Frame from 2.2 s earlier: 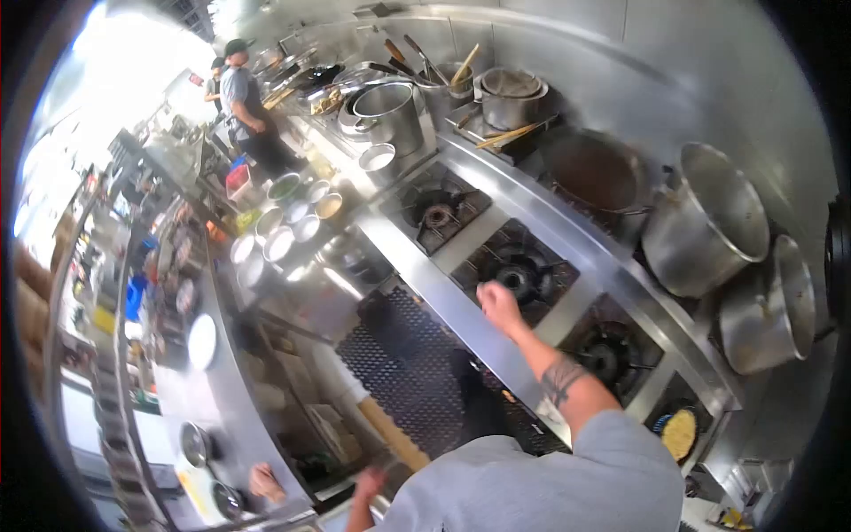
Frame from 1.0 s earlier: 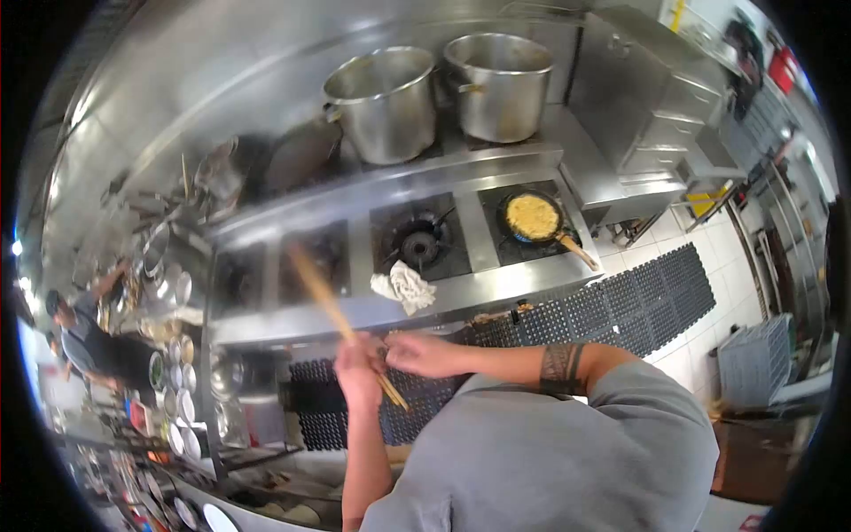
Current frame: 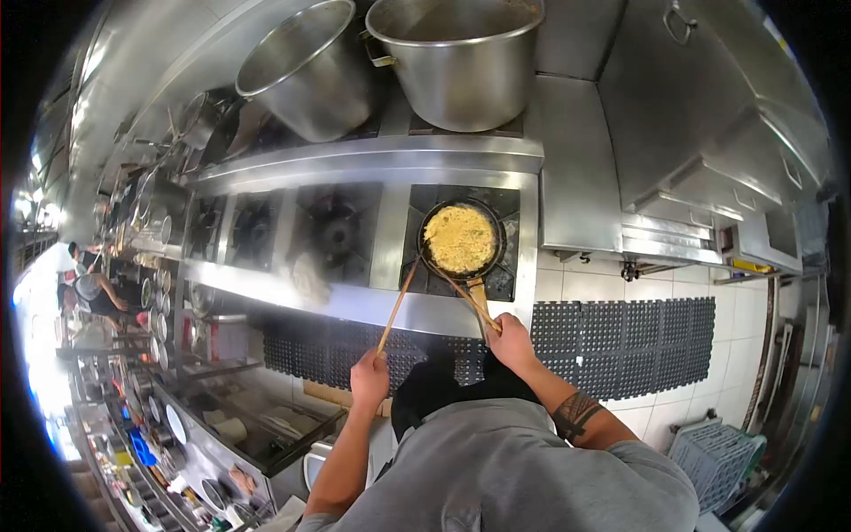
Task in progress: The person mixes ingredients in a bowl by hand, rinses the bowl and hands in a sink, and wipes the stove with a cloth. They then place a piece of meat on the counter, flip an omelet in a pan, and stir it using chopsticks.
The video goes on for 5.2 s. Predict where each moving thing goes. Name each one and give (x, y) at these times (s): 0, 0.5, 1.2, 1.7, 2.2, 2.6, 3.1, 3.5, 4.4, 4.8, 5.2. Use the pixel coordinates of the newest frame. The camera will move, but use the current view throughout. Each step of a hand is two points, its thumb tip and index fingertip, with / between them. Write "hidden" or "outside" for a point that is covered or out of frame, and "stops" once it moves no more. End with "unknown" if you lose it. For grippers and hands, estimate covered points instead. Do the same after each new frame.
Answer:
long wooden chopstick: (391, 321) (391, 285) (400, 278) (388, 302) (381, 299) (378, 306) (389, 308) (401, 313) (406, 304) (418, 286) (414, 278)
long wooden chopstick: (479, 309) (527, 257) (536, 252) (550, 274) (537, 282) (543, 283) (553, 274) (569, 244) (584, 240) (579, 240) (568, 244)
left hand: (382, 353)/(382, 352) (378, 305)/(383, 277) (386, 296)/(390, 270) (375, 321)/(381, 293) (367, 321)/(373, 295) (371, 318)/(374, 303) (386, 318)/(389, 303) (391, 331)/(397, 305) (392, 322)/(399, 293) (403, 305)/(410, 276) (398, 290)/(405, 266)
right hand: (491, 324)/(499, 320) (521, 261)/(507, 240) (524, 255)/(512, 240) (537, 272)/(525, 261) (522, 282)/(510, 272) (527, 285)/(514, 278) (540, 281)/(525, 275) (554, 252)/(541, 249) (562, 243)/(552, 238) (557, 244)/(549, 240) (548, 249)/(538, 239)

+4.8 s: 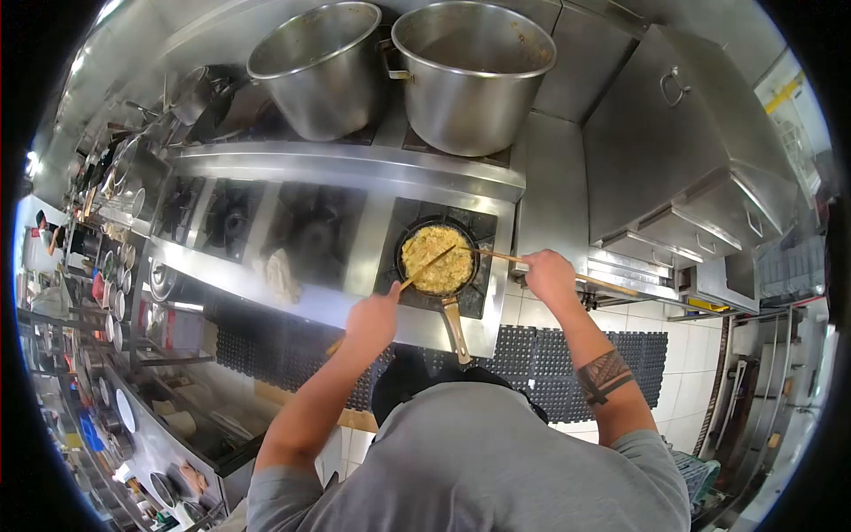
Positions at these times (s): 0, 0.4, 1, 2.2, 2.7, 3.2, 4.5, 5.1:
long wooden chopstick: (392, 295) (390, 286) (370, 285) (381, 328) (369, 331) (351, 305) (365, 289) (356, 297)
long wooden chopstick: (548, 267) (538, 270) (524, 264) (550, 278) (539, 290) (520, 280) (512, 262) (503, 272)
left hand: (385, 311)/(394, 284) (381, 296)/(389, 273) (364, 296)/(374, 269) (376, 350)/(385, 317) (368, 347)/(374, 319) (346, 318)/(353, 295) (359, 302)/(365, 276) (357, 302)/(357, 288)
right hand: (533, 268)/(525, 264) (525, 272)/(515, 263) (511, 265)/(502, 258) (532, 282)/(522, 279) (529, 292)/(516, 289) (507, 283)/(493, 275) (497, 260)/(490, 258) (482, 270)/(482, 270)

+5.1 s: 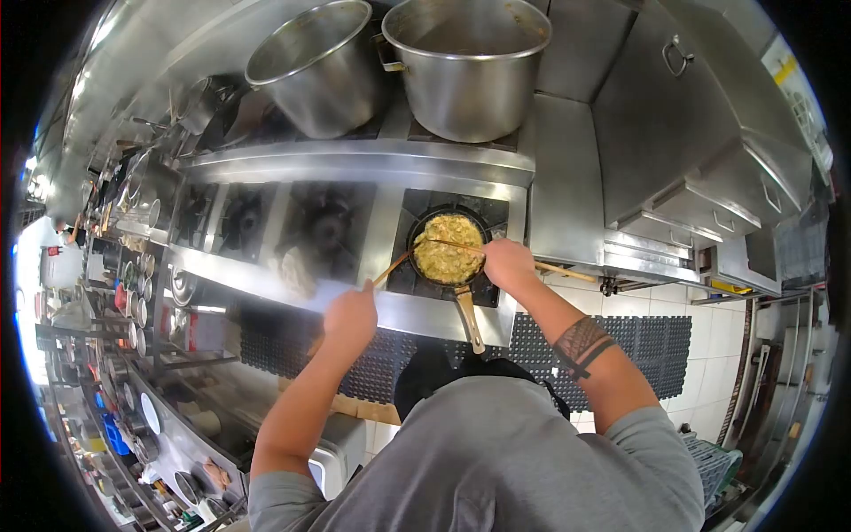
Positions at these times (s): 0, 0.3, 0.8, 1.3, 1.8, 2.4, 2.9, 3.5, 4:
long wooden chopstick: (364, 290) (365, 287) (366, 296) (367, 305) (383, 311) (398, 299) (396, 316) (380, 319) (329, 367)
long wooden chopstick: (513, 258) (502, 256) (515, 270) (524, 280) (544, 271) (560, 245) (556, 261) (510, 331) (448, 331)
left hand: (364, 295)/(365, 281) (367, 291)/(365, 278) (365, 306)/(368, 283) (371, 306)/(369, 298) (378, 322)/(387, 298) (393, 308)/(397, 288) (392, 331)/(399, 304) (368, 355)/(366, 325) (321, 400)/(318, 386)
right hand: (491, 257)/(492, 257) (484, 254)/(485, 255) (493, 271)/(493, 270) (506, 279)/(506, 278) (530, 273)/(528, 274) (543, 250)/(535, 243) (539, 262)/(537, 262) (485, 329)/(491, 324) (446, 331)/(461, 333)

